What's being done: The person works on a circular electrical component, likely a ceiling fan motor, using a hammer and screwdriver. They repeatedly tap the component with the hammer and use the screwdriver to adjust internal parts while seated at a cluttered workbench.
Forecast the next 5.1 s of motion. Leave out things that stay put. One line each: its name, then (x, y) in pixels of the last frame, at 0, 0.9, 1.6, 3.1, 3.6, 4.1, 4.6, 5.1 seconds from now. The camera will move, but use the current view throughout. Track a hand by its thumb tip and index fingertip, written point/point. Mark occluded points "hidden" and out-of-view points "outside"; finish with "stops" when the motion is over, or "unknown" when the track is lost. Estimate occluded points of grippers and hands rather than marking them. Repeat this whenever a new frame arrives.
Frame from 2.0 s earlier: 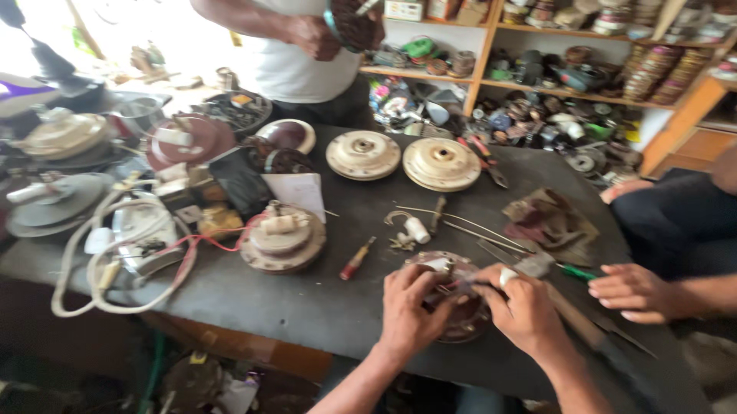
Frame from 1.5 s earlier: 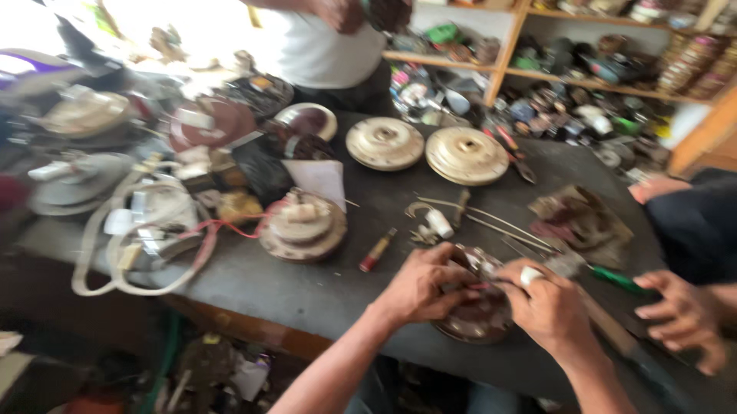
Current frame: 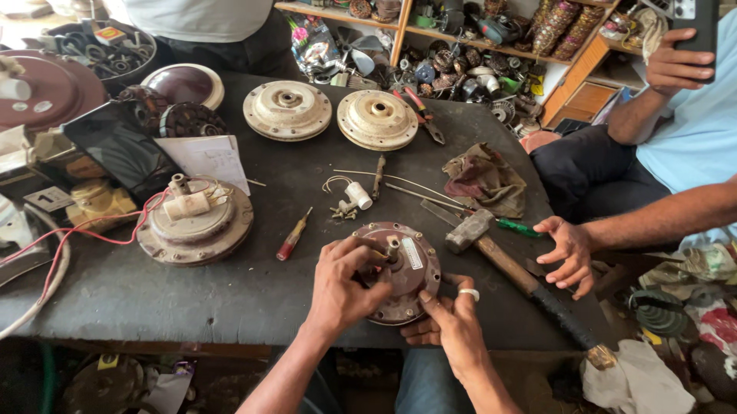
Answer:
left hand: (384, 274)/(379, 263) (385, 269)/(381, 250) (386, 270)/(384, 248) (371, 269)/(368, 259) (381, 269)/(379, 260) (396, 266)/(397, 252) (391, 267)/(400, 249) (391, 273)/(402, 259)
right hand: (427, 292)/(440, 282) (423, 293)/(436, 284) (424, 293)/(437, 283) (398, 308)/(385, 264) (403, 306)/(399, 262) (412, 307)/(423, 276) stops

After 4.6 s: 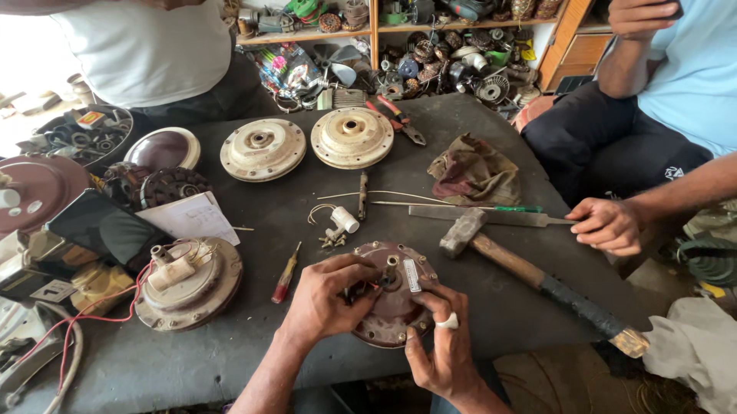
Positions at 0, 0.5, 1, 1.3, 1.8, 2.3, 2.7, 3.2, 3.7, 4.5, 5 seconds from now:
maroon ceiling fan motor with white label: (388, 294) (386, 293) (383, 294) (380, 296) (383, 305) (381, 312) (384, 312) (380, 306) (380, 297) stops
left hand: (374, 292)/(379, 271) (376, 298)/(383, 281) (374, 296)/(374, 278) (374, 300)/(368, 283) (375, 301)/(366, 293) (371, 324)/(370, 308) (367, 319)/(381, 300) (364, 309)/(373, 299) (371, 285)/(374, 256) (361, 282)/(369, 252) (370, 280)/(370, 242)
right hand: (410, 330)/(419, 293) (405, 331)/(416, 295) (403, 337)/(414, 298) (404, 339)/(413, 302) (406, 349)/(415, 317) (403, 357)/(413, 337) (405, 356)/(415, 334) (409, 350)/(411, 320) (393, 277)/(388, 255) (382, 252)/(385, 245) (381, 243)/(386, 242)

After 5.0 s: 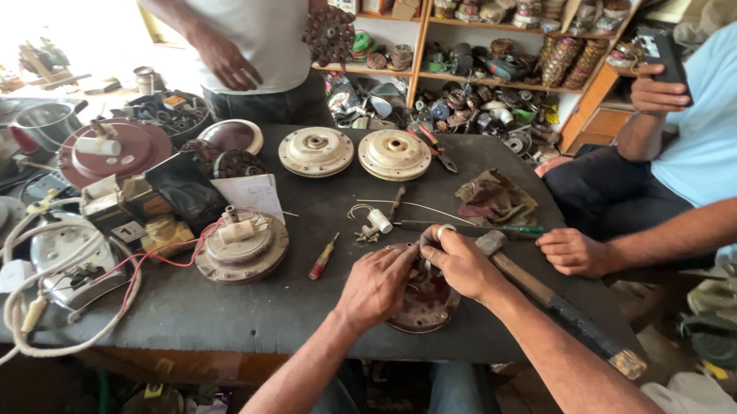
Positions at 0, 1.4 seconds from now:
left hand: (410, 274)/(417, 241) (405, 284)/(408, 263)
right hand: (423, 247)/(426, 247) (413, 263)/(409, 257)

